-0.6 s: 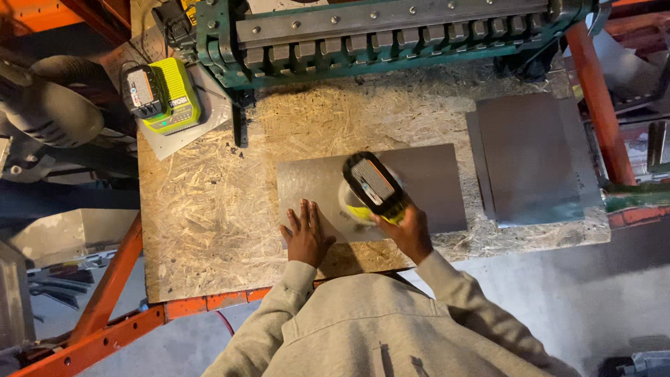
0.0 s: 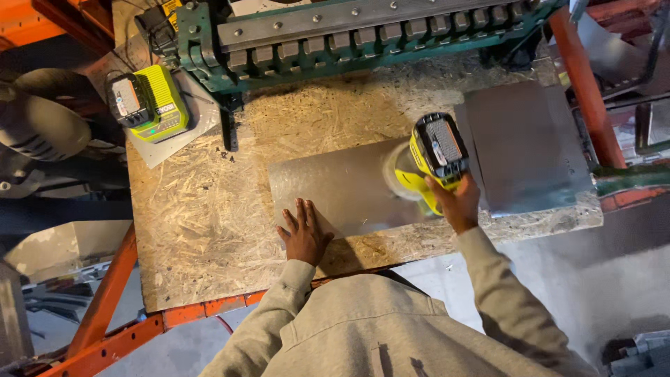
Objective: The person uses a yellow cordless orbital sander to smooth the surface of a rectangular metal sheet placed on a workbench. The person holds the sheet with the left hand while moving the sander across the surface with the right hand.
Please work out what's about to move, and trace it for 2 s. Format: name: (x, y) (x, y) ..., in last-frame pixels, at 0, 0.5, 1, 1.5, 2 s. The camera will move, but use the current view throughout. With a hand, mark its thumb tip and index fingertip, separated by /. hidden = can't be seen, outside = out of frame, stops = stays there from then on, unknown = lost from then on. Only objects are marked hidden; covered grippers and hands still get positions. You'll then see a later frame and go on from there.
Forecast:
yellow cordless orbital sander: (429, 165) (442, 161) (445, 189) (450, 194) (494, 208)
left hand: (332, 237)/(307, 202) (331, 238)/(305, 203) (332, 238)/(307, 201) (332, 239)/(307, 201) (340, 204)/(325, 168)
right hand: (422, 180)/(440, 166) (436, 168)/(454, 161) (447, 205)/(466, 206) (465, 212)/(455, 216) (500, 239)/(495, 225)

